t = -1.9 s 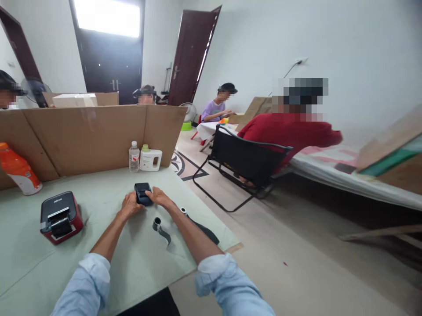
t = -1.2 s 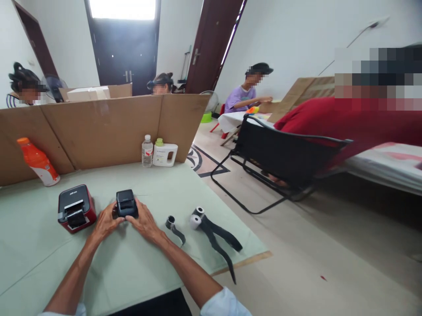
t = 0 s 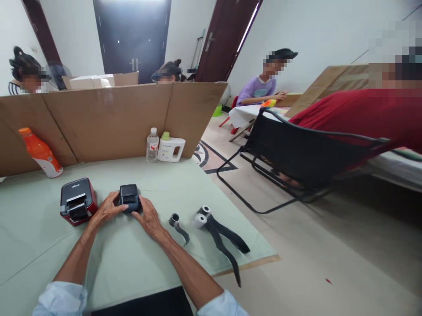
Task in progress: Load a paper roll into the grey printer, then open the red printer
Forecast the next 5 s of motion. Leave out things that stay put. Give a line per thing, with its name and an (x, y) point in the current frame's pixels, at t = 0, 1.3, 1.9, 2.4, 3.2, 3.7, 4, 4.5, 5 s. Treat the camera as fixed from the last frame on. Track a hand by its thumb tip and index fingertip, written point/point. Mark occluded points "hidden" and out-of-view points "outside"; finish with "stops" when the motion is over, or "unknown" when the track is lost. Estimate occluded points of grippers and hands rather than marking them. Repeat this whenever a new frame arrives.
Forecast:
white paper roll with printed end: hidden hidden hidden hidden (126, 173) (148, 194) (154, 204) (174, 228) (176, 226)
left hand: (127, 205)/(124, 193) (121, 195)/(122, 185) (123, 188)/(123, 183) (122, 194)/(126, 185) (126, 173)/(127, 172) (148, 187)/(145, 189) (156, 205)/(154, 203) (164, 226)/(178, 229) (176, 216)/(185, 214)
right hand: (134, 212)/(136, 195) (134, 211)/(137, 194) (134, 211)/(137, 194) (134, 211)/(137, 194) (133, 208)/(137, 190) (161, 243)/(156, 241) (185, 231)/(188, 218) (186, 225)/(182, 225) (191, 229)/(186, 226)

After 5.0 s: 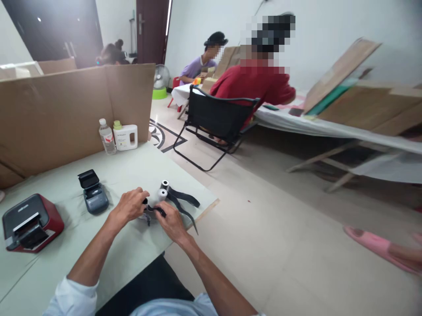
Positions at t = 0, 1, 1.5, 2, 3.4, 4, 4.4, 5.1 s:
thin roll with dark paper strip: (148, 205) (90, 199) (93, 197) (94, 196) (94, 202) hidden hidden hidden
left hand: (142, 204)/(149, 199) (83, 201)/(86, 195) (88, 199)/(91, 192) (89, 197)/(91, 193) (83, 195)/(84, 183) (94, 217)/(89, 197) (97, 217)/(89, 197) (97, 216)/(90, 198)
right hand: (157, 210)/(153, 210) (112, 217)/(106, 210) (103, 203)/(98, 192) (99, 197)/(95, 193) (99, 210)/(92, 209) (98, 210)/(94, 209) (100, 209)/(95, 200) (100, 209)/(97, 199)

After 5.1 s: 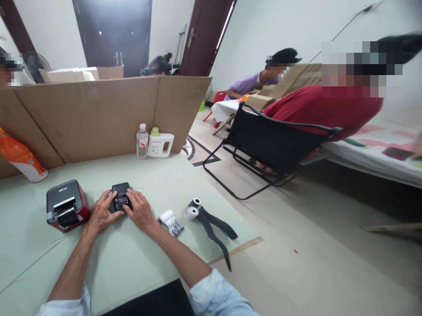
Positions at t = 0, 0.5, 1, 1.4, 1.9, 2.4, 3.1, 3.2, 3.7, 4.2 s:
small grey printer: (121, 197) (122, 197) (124, 194) (150, 178) (154, 181) stops
red and black printer: (67, 205) (67, 205) (67, 205) (67, 205) (67, 205) (67, 205) (67, 205) (67, 205) (67, 207) (99, 192)
left hand: (120, 211)/(117, 192) (120, 211)/(115, 189) (124, 207)/(118, 182) (149, 193)/(143, 168) (151, 195)/(145, 171) (134, 219)/(139, 212) (129, 227)/(137, 221) (124, 235)/(133, 228) (72, 224)/(56, 211) (103, 209)/(89, 194)
right hand: (124, 204)/(123, 194) (125, 204)/(129, 188) (126, 201)/(131, 183) (152, 186)/(154, 169) (158, 185)/(160, 169) (130, 243)/(133, 246) (132, 244)/(135, 249) (130, 246)/(130, 248) unknown

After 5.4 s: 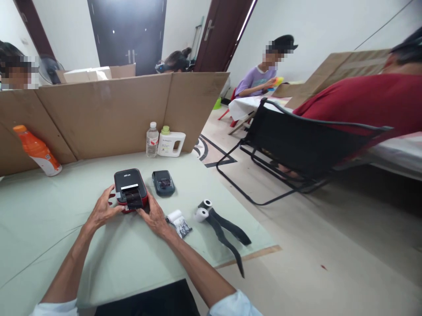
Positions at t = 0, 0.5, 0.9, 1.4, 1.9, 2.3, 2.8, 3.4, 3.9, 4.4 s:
left hand: (124, 206)/(116, 184) (122, 206)/(118, 182) (122, 206)/(120, 186) (122, 204)/(121, 193) (122, 204)/(120, 192) (123, 204)/(121, 192) (123, 203)/(121, 192) (123, 203)/(121, 195) (122, 202)/(120, 192) (118, 185)/(121, 173)

